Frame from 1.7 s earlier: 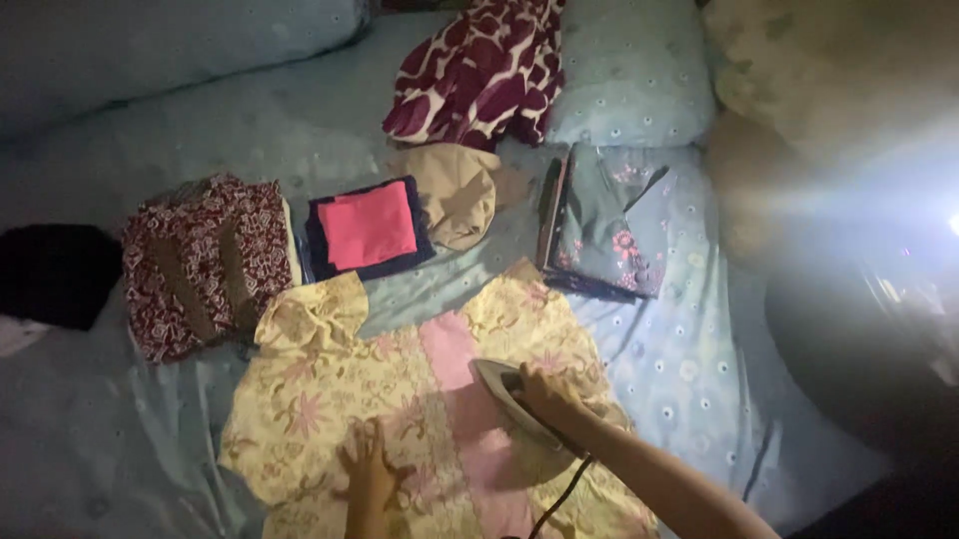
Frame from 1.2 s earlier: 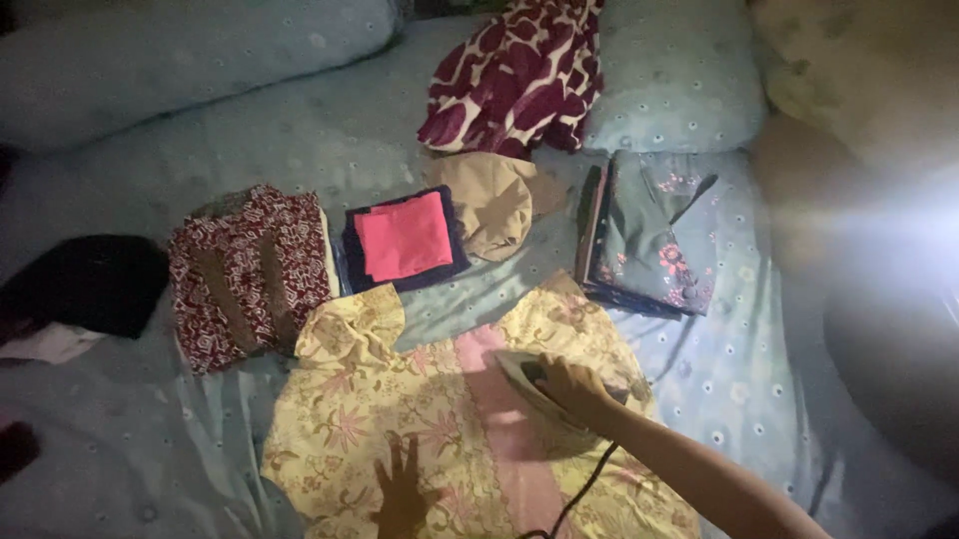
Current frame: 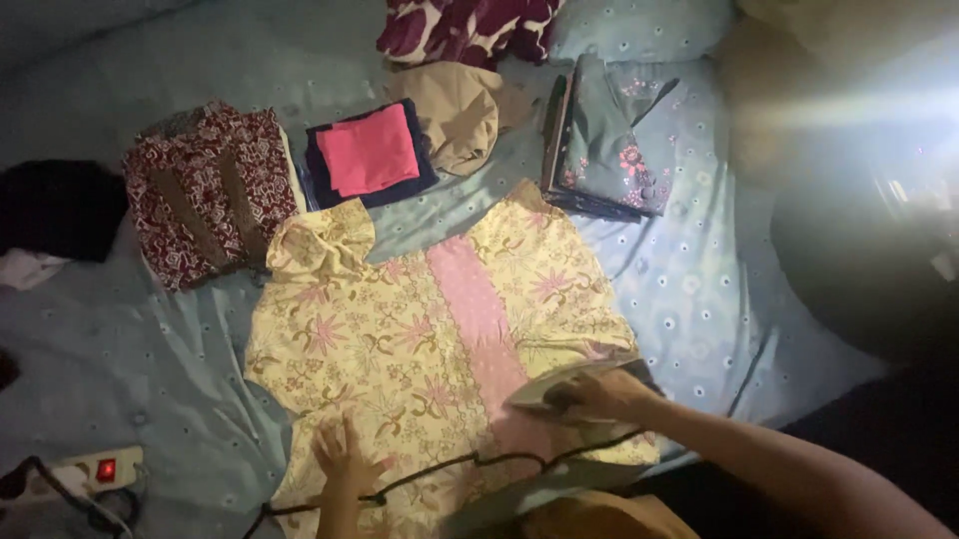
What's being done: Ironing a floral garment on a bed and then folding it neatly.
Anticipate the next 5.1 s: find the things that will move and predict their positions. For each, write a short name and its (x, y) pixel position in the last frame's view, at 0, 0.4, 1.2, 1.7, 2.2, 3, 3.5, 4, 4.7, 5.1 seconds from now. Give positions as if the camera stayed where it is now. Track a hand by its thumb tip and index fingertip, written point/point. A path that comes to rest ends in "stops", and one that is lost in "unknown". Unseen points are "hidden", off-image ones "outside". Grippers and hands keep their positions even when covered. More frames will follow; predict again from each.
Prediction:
black and silver corded iron: (577, 394) (583, 385) (533, 399) (444, 302) (333, 277) (485, 238) (534, 248) (338, 356) (29, 471) (15, 463)
left hand: (395, 461)/(346, 411) (370, 474)/(339, 413) (409, 469)/(372, 398) (425, 511)/(355, 448) (337, 396)/(275, 362) (290, 395)/(261, 374) (373, 403)/(340, 375) (360, 496)/(347, 497) (95, 510)/(86, 530) (100, 510)/(16, 519)
right hand: (564, 401)/(554, 380) (572, 389)/(561, 373) (533, 414)/(512, 401) (458, 310)/(462, 293) (364, 305)/(368, 287) (510, 244)/(518, 231) (532, 228)/(557, 219) (381, 307)/(402, 278) (189, 411)/(199, 364) (201, 417)/(208, 375)

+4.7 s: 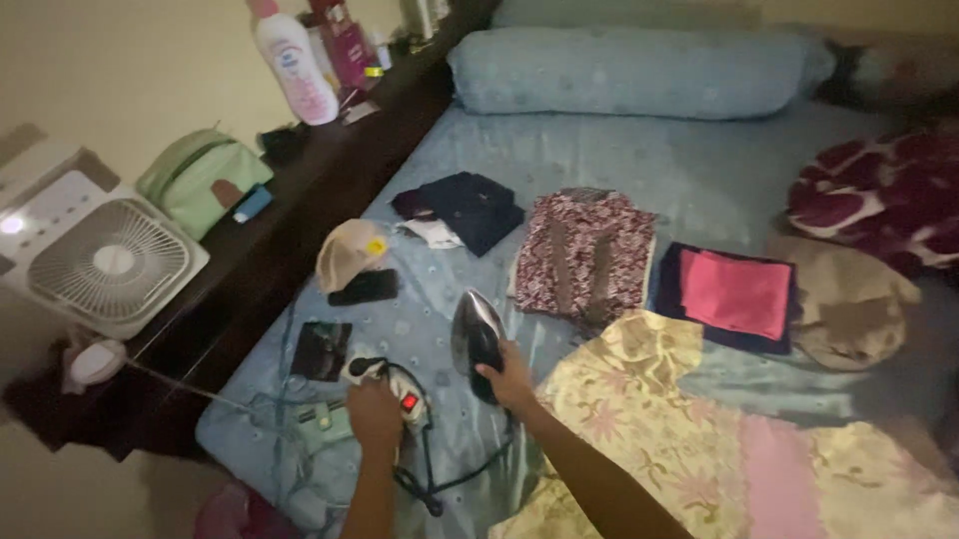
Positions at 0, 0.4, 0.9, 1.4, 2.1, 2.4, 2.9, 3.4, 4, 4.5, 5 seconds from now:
black and silver corded iron: (479, 344) (467, 334) (470, 332) (470, 332) (470, 332) (470, 332) (443, 297) (415, 265) (425, 343) (429, 349) (436, 337)
left hand: (388, 383)/(374, 391) (406, 387)/(377, 356) (472, 445)/(443, 412) outside/(456, 537) (480, 509)/(459, 502) (457, 372)/(448, 370) (435, 316)/(433, 316) (437, 296)/(421, 291) (448, 371)/(434, 369) (456, 363)/(435, 371) (450, 346)/(439, 353)
right hand: (476, 366)/(500, 340) (474, 376)/(496, 351) (488, 389)/(511, 367) (636, 482)/(653, 467) (674, 473)/(675, 466) (537, 364)/(543, 355) (444, 301)/(465, 293) (435, 313)/(450, 305) (448, 428)/(446, 376) (447, 381)/(455, 377) (453, 361)/(455, 355)

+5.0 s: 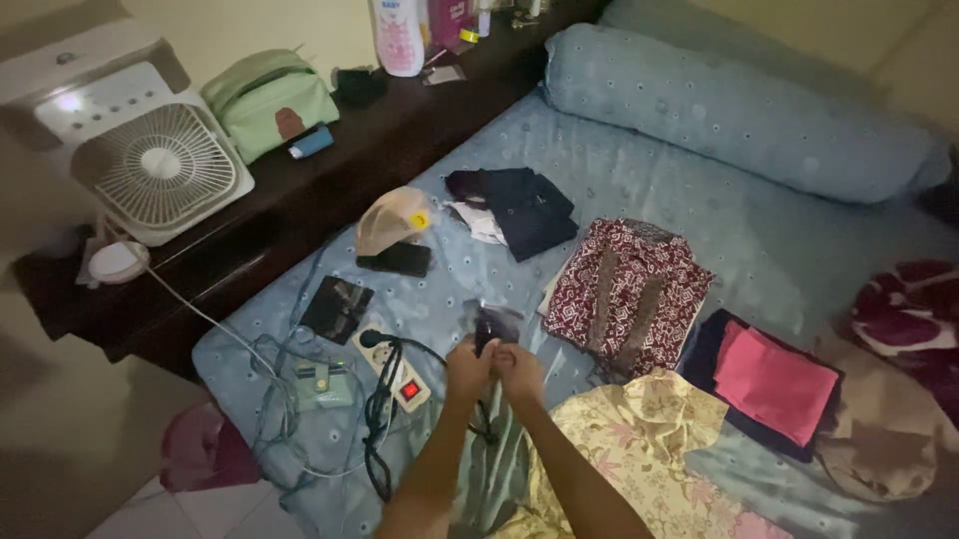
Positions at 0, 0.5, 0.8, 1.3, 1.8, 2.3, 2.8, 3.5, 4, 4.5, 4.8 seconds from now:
black and silver corded iron: (490, 329) (483, 351) (484, 347) (485, 337) (488, 313) stops
yellow floral blouse with pink band: (671, 499) (671, 499) (671, 499) (671, 499) (671, 499) (671, 499) (671, 499) (671, 499) outside outside outside
left hand: (497, 341)/(481, 344) (491, 360)/(475, 361) (493, 360)/(467, 360) (495, 373)/(456, 366) (520, 401)/(493, 389) (565, 474)/(551, 443) outside/(567, 532) outside outside outside/(536, 512) (513, 497)/(513, 465)
right hand: (495, 356)/(496, 351) (490, 408)/(493, 408) (496, 407)/(495, 403) (522, 404)/(519, 407) (597, 415)/(588, 413) (696, 503)/(691, 498) outside outside outside outside outside

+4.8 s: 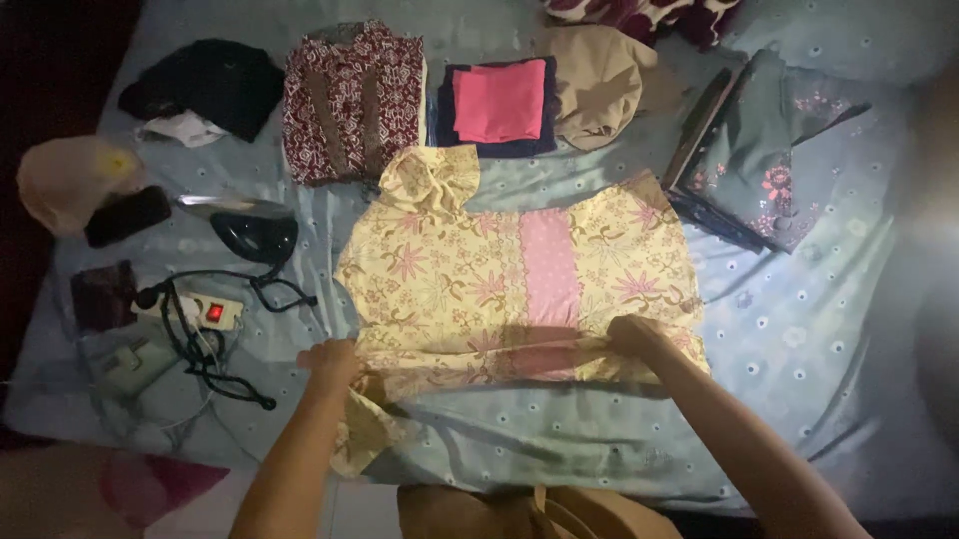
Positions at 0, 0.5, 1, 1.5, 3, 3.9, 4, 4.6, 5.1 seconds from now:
yellow floral blouse with pink band: (512, 299) (507, 304) (504, 301) (491, 298) (504, 280) (509, 290) (509, 288) (506, 276) (505, 280)
left hand: (355, 362)/(343, 340) (324, 318)/(315, 313) (307, 298)/(307, 294) (370, 333)/(351, 316) (415, 325)/(414, 292) (443, 389)/(449, 377) (448, 378)/(448, 369) (468, 330)/(466, 308) (466, 373)/(459, 323)
right hand: (610, 342)/(620, 341) (648, 343)/(652, 340) (644, 328)/(647, 316) (644, 337)/(682, 341) (613, 318)/(628, 286) (643, 403)/(613, 372) (658, 381)/(638, 355) (630, 310)/(641, 296) (613, 337)/(616, 305)

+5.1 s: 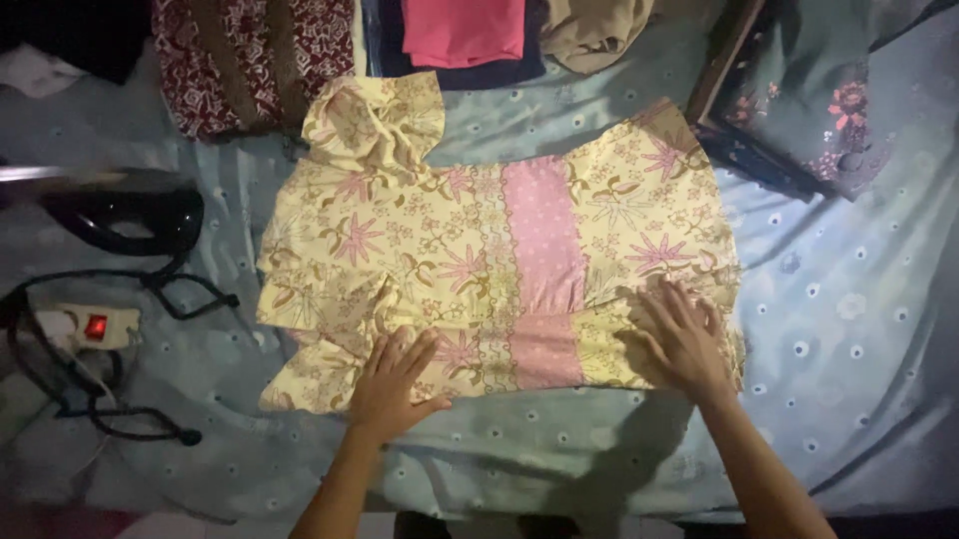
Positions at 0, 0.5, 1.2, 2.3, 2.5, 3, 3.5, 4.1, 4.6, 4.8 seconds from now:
left hand: (449, 401)/(434, 334) (386, 355)/(378, 362) (362, 355)/(309, 338) (333, 370)/(324, 358) (337, 374)/(325, 355) (330, 401)/(323, 376) (315, 395)/(310, 395) (442, 282)/(445, 287) (406, 328)/(394, 346) (385, 348)/(372, 353)
right hand: (638, 334)/(642, 291) (406, 292)/(412, 252) (462, 245)/(457, 249) (585, 261)/(603, 261) (595, 273)/(612, 262) (588, 295)/(611, 293) (611, 284)/(626, 273) (609, 264)/(622, 248) (465, 281)/(462, 271) (412, 324)/(408, 311)

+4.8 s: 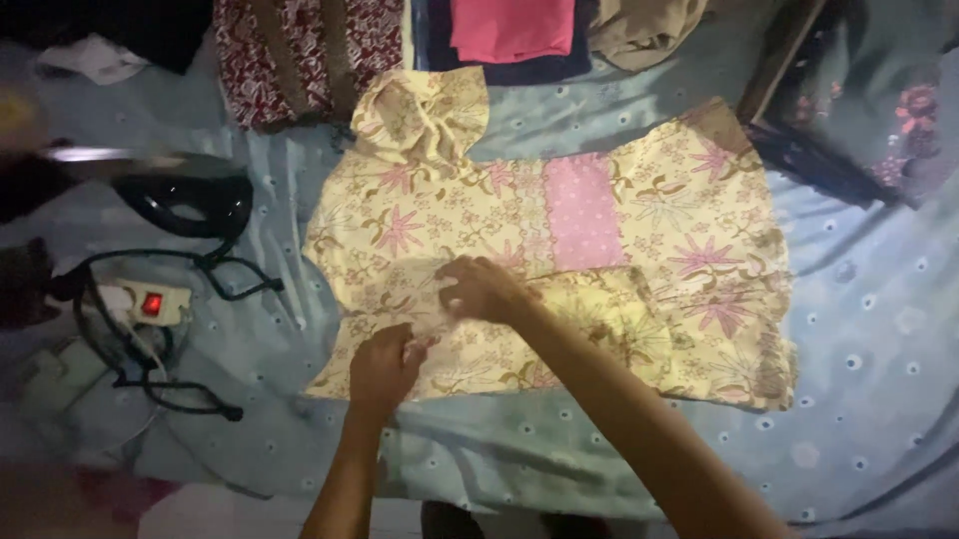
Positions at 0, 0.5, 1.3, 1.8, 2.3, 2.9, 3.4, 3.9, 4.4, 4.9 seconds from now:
left hand: (422, 340)/(408, 344) (396, 353)/(383, 342) (376, 365)/(354, 353) (504, 323)/(494, 284) (517, 369)/(482, 284) (480, 320)/(461, 283) (526, 353)/(525, 307) (496, 391)/(499, 363) (417, 389)/(426, 357) (367, 380)/(362, 378)
right hand: (447, 319)/(444, 305) (473, 299)/(487, 303) (476, 272)/(481, 268) (548, 311)/(565, 289) (578, 328)/(602, 291) (595, 309)/(612, 278) (598, 316)/(611, 279) (600, 386)/(588, 368) (615, 362)/(610, 351) (614, 364)/(618, 364)

